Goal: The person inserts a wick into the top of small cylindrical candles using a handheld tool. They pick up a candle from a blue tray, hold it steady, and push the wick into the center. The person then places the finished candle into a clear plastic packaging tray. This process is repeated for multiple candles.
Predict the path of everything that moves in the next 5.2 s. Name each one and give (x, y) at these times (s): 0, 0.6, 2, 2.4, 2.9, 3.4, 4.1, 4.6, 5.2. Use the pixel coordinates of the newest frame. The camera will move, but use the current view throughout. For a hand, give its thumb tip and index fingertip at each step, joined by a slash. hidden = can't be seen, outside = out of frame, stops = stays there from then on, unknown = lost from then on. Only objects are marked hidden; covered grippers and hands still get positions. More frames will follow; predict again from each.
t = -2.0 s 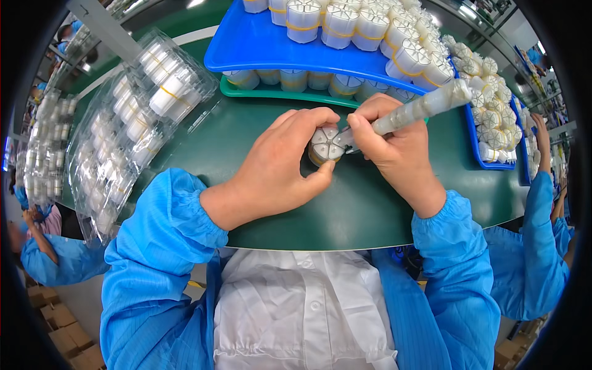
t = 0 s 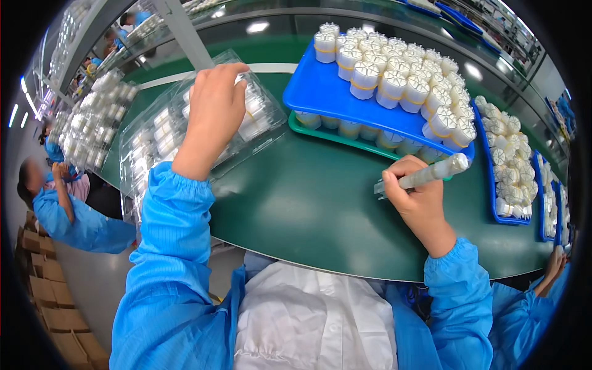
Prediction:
tape-wrapped handheld tool: (424, 176) (423, 179) (431, 174) (435, 170) (434, 171) (437, 170) (432, 180) stops
white banded candle: (364, 80) (358, 69) (366, 194) (368, 192) (369, 191) (368, 190) (269, 79) (247, 71) (245, 61)
left hand: (243, 82)/(244, 66) (367, 82)/(349, 52) (364, 203)/(378, 173) (368, 206)/(383, 164) (365, 207)/(380, 163) (366, 208)/(380, 164) (278, 94)/(271, 60) (224, 60)/(255, 39) (235, 59)/(247, 34)
right hand: (384, 176)/(389, 179) (383, 176)/(390, 181) (387, 174)/(391, 177) (394, 170)/(395, 176) (392, 170)/(395, 176) (395, 168)/(398, 174) (393, 174)/(397, 178) stops

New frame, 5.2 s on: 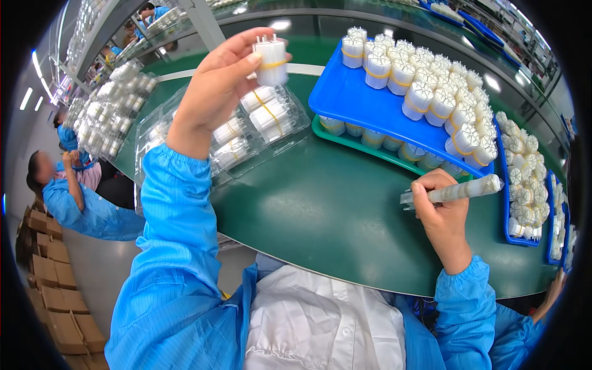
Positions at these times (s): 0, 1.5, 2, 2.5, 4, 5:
tape-wrapped handheld tool: (451, 192) (467, 190) (452, 187) (452, 186) (461, 181) (446, 196)
white banded candle: (352, 52) (383, 199) (384, 199) (386, 197) (389, 196) hidden
left hand: (260, 59)/(273, 33) (379, 212)/(399, 183) (383, 213)/(398, 173) (381, 207)/(397, 168) (386, 209)/(401, 171) (244, 55)/(244, 39)
right hand: (412, 187)/(416, 191) (423, 180)/(424, 185) (411, 184)/(414, 189) (413, 180)/(416, 186) (420, 176)/(422, 183) (406, 191)/(412, 196)

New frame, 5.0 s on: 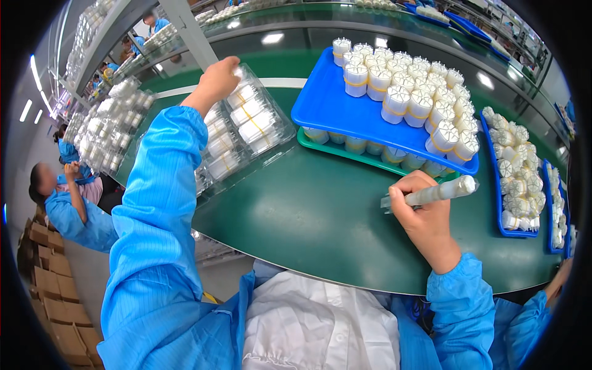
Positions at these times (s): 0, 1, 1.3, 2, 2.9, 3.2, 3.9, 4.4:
tape-wrapped handheld tool: (430, 194) (447, 185) (447, 181) (450, 182) (436, 186) (437, 179) (432, 177) (428, 202)
white banded candle: (342, 51) (324, 54) (375, 201) (376, 198) (375, 199) (377, 199) (373, 198) (251, 56)
left hand: (236, 71)/(236, 56) (324, 59)/(317, 21) (370, 212)/(386, 163) (371, 212)/(382, 170) (368, 209)/(381, 167) (373, 214)/(385, 169) (369, 215)/(379, 177) (258, 69)/(252, 40)
right hand: (390, 192)/(396, 197) (401, 181)/(406, 186) (404, 177)/(404, 184) (404, 178)/(408, 184) (397, 182)/(402, 186) (399, 179)/(404, 184) (397, 180)/(401, 185) (390, 196)/(396, 199)

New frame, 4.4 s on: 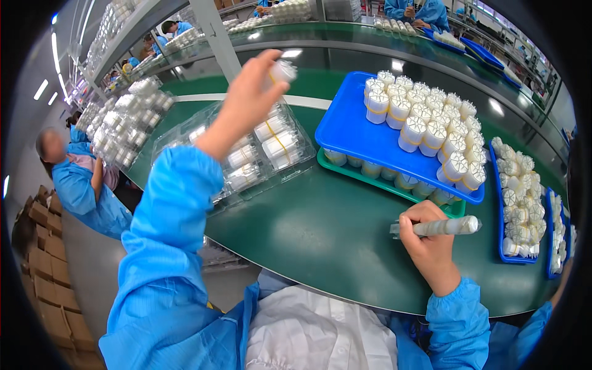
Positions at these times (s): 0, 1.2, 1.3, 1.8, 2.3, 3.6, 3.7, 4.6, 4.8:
tape-wrapped handheld tool: (435, 228) (370, 199) (363, 197) (348, 212) (353, 203) (385, 157) stops
left hand: (285, 87)/(282, 58) (361, 104)/(378, 83) (359, 101)/(374, 83) unknown
right hand: (400, 220)/(405, 223) (370, 217)/(380, 216) (365, 217)/(375, 215) (356, 234)/(370, 223) (359, 224)/(371, 217) (378, 182)/(384, 181) stops

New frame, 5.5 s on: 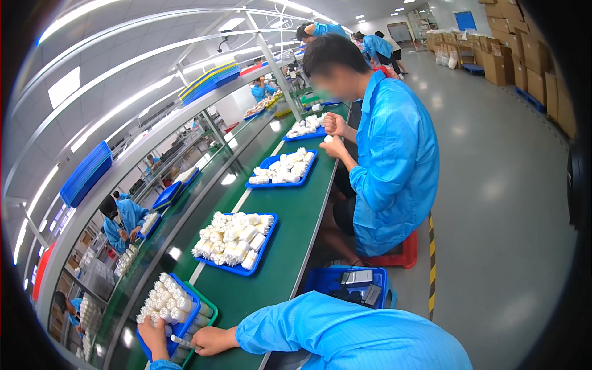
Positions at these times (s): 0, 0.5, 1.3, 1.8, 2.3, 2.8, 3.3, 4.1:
tape-wrapped handheld tool: (184, 342) (193, 347) (214, 333) (211, 337) (209, 341) (209, 355) (209, 358) (207, 341)
white banded candle: hidden (166, 363) (194, 358) stops
white banded candle: hidden hidden (185, 304) (185, 304) (185, 304) (185, 304) (188, 300) (168, 299)
left hand: (160, 321)/(146, 316) outside/(152, 361) (208, 369)/(182, 360) outside (185, 355)/(161, 343) (197, 308)/(173, 292) (200, 301)/(178, 286) (179, 303)/(165, 286)
right hand: (199, 352)/(202, 347) (204, 355)/(208, 350) (214, 351)/(220, 344) (212, 352)/(215, 348) (212, 355)/(213, 349) (215, 359)/(214, 353) (216, 360)/(212, 354) (209, 354)/(212, 349)

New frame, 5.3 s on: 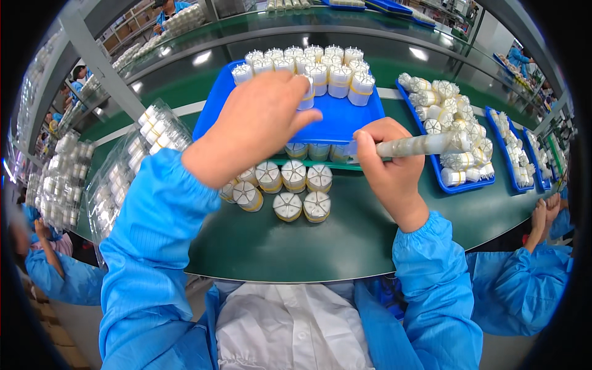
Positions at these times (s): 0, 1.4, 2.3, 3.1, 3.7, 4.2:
tape-wrapped handheld tool: (409, 146) (297, 250) (260, 209) (268, 209) (269, 211) (273, 207)
white banded candle: (303, 92) (227, 235) (233, 243) (233, 242) stops
left hand: (314, 115)/(304, 88) (231, 245)/(219, 219) (245, 261)/(222, 230) (236, 256)/(226, 228) (238, 255)/(221, 218) (237, 253)/(222, 218)
right hand: (353, 138)/(359, 143) (252, 281)/(256, 258) (226, 230)/(237, 225) (229, 226)/(239, 224) stops

